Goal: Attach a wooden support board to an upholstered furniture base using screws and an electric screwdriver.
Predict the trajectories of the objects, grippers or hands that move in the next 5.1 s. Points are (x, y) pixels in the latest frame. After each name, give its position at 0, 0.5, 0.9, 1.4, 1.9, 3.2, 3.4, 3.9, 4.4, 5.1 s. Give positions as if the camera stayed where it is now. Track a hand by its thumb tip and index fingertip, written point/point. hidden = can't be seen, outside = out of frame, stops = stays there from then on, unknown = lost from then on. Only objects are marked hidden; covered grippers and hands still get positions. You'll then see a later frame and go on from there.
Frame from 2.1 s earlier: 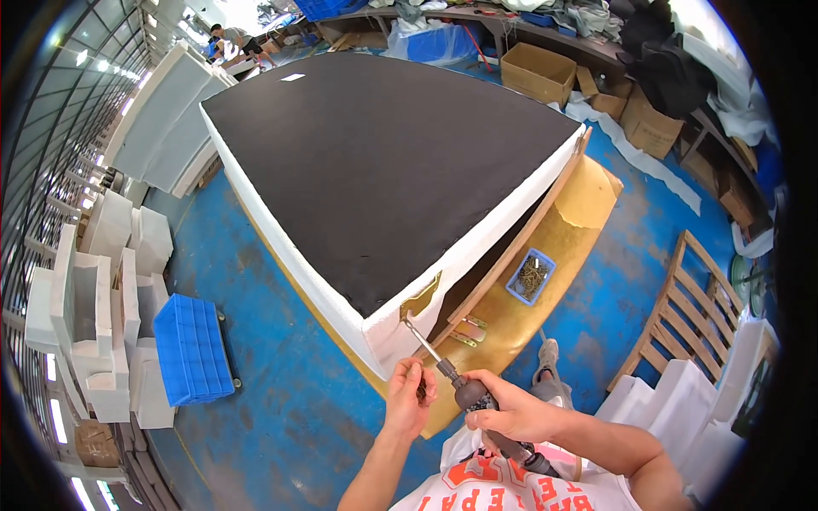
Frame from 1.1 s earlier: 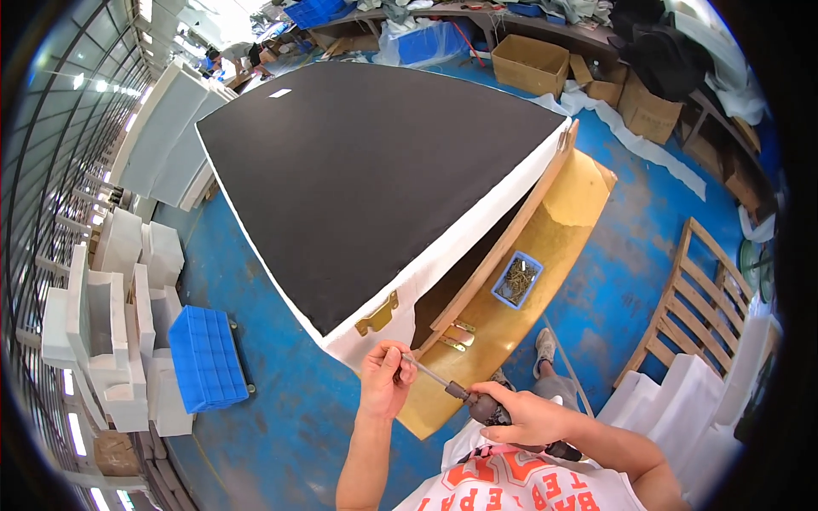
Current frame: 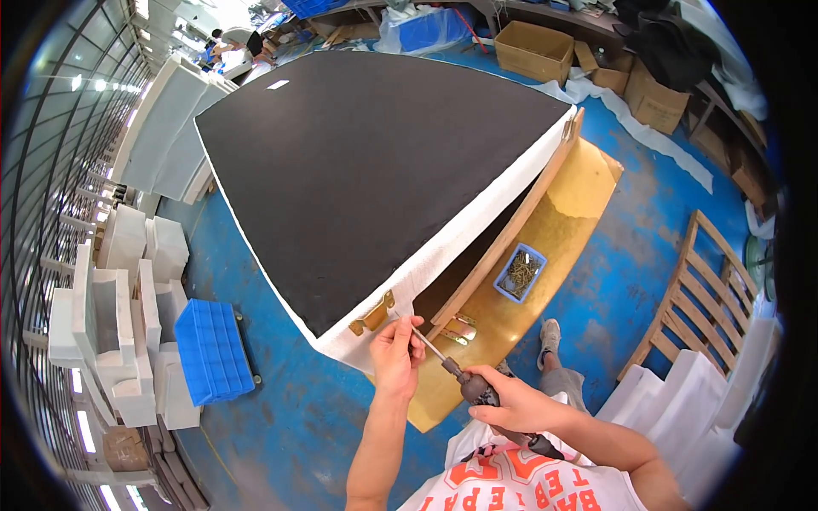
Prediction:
electric screwdriver: (478, 391) (472, 387) (467, 381) (465, 372) (493, 397) (482, 379) (480, 376) (476, 371) (469, 366) (582, 341)
handful of screws: (410, 350) (414, 368) (417, 381) (408, 374) (397, 365) (411, 340) (412, 339) hidden hidden hidden
left hand: (403, 317)/(418, 324) (460, 363)/(464, 349) (410, 360)/(424, 358) (426, 367)/(431, 366) (387, 344)/(394, 340) (390, 303)/(416, 301) (391, 306)/(417, 303) (458, 357)/(467, 343) (447, 346)/(467, 341) (586, 325)/(589, 324)
right hand: (474, 414)/(465, 377) (465, 406)/(459, 375) (460, 403)/(453, 372) (460, 394)/(454, 358) (493, 422)/(482, 379) (478, 403)/(466, 366) (476, 401)/(464, 360) (470, 394)/(460, 349) (463, 393)/(455, 344) (592, 364)/(568, 322)

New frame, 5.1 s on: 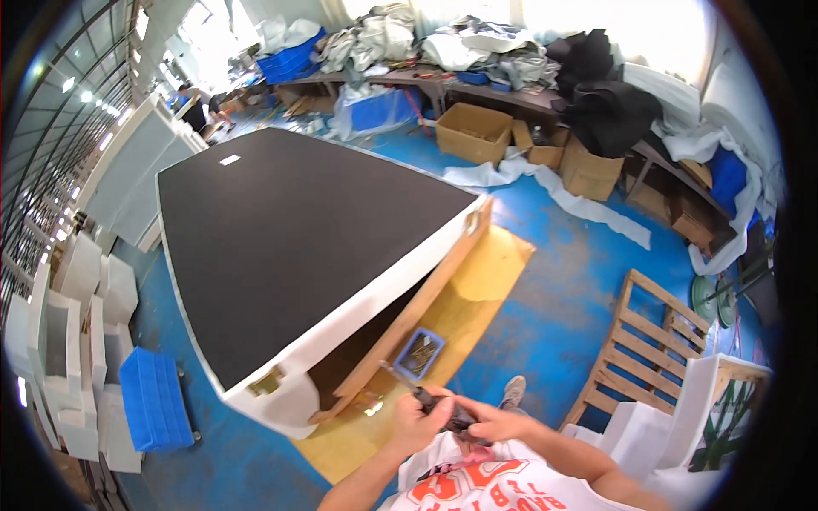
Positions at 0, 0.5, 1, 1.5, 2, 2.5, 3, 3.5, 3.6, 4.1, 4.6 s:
electric screwdriver: (447, 413) (527, 326) (519, 257) (509, 250) (530, 248) (521, 254) (519, 258) (518, 250) (518, 250) (514, 254) (510, 247)
handful of screws: hidden hidden (484, 282) (477, 257) (479, 242) (473, 244) (471, 245) (470, 244) (470, 245) (471, 251) (468, 265)
left hand: (445, 400)/(451, 399) (527, 303)/(523, 310) (478, 270)/(486, 269) (467, 250)/(476, 249) (468, 232)/(472, 235) (466, 233)/(471, 239) (464, 233)/(469, 240) (461, 233)/(470, 238) (459, 234)/(469, 238) (462, 242)/(467, 243) (457, 258)/(459, 257)
right hand: (461, 432)/(439, 396) (521, 349)/(515, 320) (514, 267)/(514, 259) (511, 259)/(505, 244) (539, 255)/(519, 243) (527, 260)/(511, 251) (525, 263)/(509, 255) (521, 256)/(507, 246) (522, 255)/(507, 246) (520, 258)/(505, 252) (513, 252)/(501, 242)

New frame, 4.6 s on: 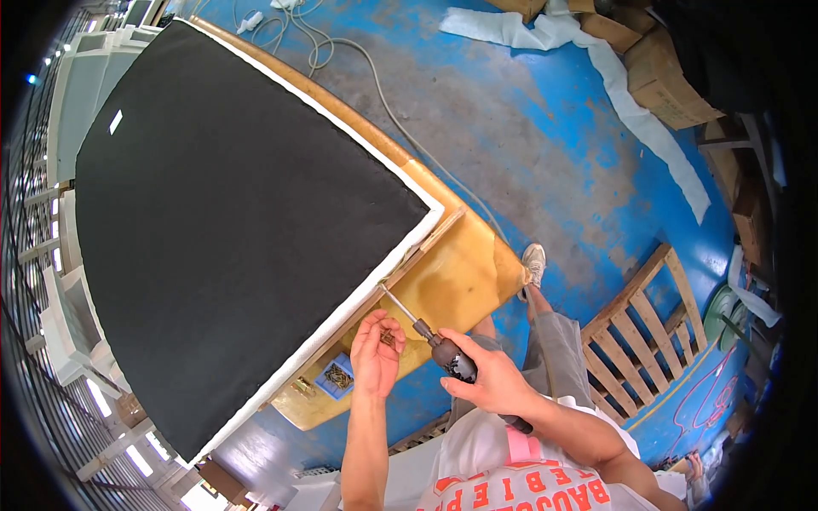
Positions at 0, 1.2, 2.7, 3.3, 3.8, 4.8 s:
electric screwdriver: (452, 359) (475, 383) (450, 356) (447, 349) (470, 378) (451, 356)
handful of screws: (387, 337) (383, 345) (387, 342) (382, 340) (379, 334) (392, 321)
left hand: (374, 321)/(381, 311) (382, 323)/(385, 324) (377, 322)/(386, 319) (372, 319)/(377, 314) (368, 310)/(377, 314) (392, 292)/(402, 297)
right hand: (445, 383)/(447, 330) (476, 410)/(466, 357) (444, 379)/(446, 329) (443, 373)/(444, 321) (471, 404)/(462, 352) (447, 381)/(448, 333)

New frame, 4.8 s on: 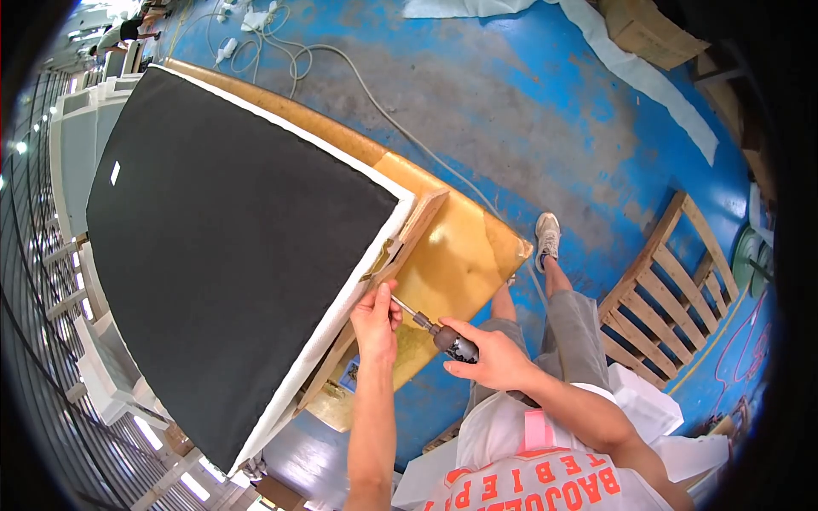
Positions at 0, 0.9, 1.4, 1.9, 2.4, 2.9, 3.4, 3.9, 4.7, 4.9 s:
electric screwdriver: (454, 344) (444, 333) (470, 359) (481, 352) (480, 319) (483, 321) (476, 314) (470, 308) (498, 335) (503, 333)
handful of screws: (391, 316) (389, 337) (385, 329) (394, 321) (404, 283) (405, 288) (411, 311) (396, 314) hidden hidden
left hand: (387, 287)/(398, 290) (380, 318)/(386, 316) (367, 305)/(378, 305) (388, 297)/(394, 303) (391, 247)/(406, 247) (390, 252)/(406, 253) (400, 290)/(405, 280) (386, 294)/(388, 290) (387, 284)/(398, 285) (399, 283)/(408, 286)
right hand: (452, 370)/(448, 321) (442, 357)/(437, 307) (473, 383)/(458, 334) (482, 379)/(469, 329) (478, 344)/(475, 289) (480, 345)/(474, 293) (476, 338)/(469, 285) (470, 333)/(464, 280) (500, 359)/(484, 308) (504, 360)/(488, 309)

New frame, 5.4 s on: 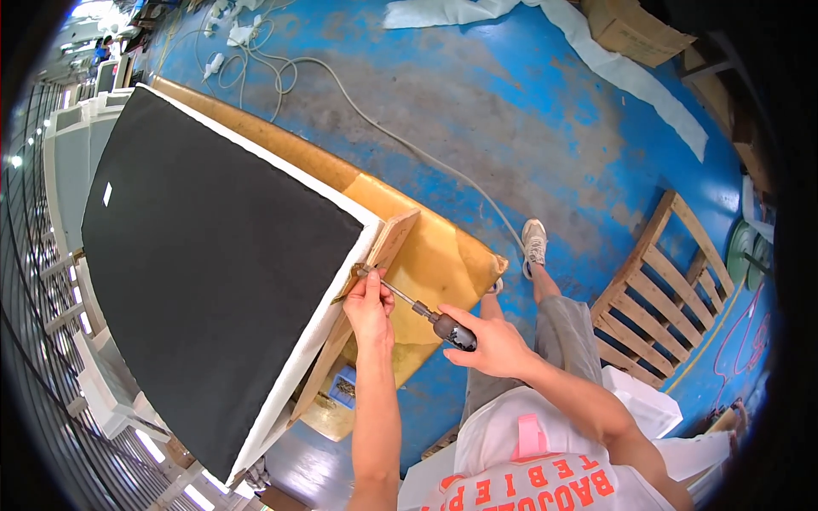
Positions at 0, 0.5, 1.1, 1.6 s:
electric screwdriver: (452, 331) (447, 331) (441, 321) (446, 304)
left hand: (372, 269)/(384, 271) (403, 288)/(412, 283) (410, 293)/(420, 289) (398, 368)/(393, 361)
right hand: (451, 355)/(448, 306) (445, 352)/(441, 303) (441, 342)/(436, 294) (451, 327)/(442, 280)

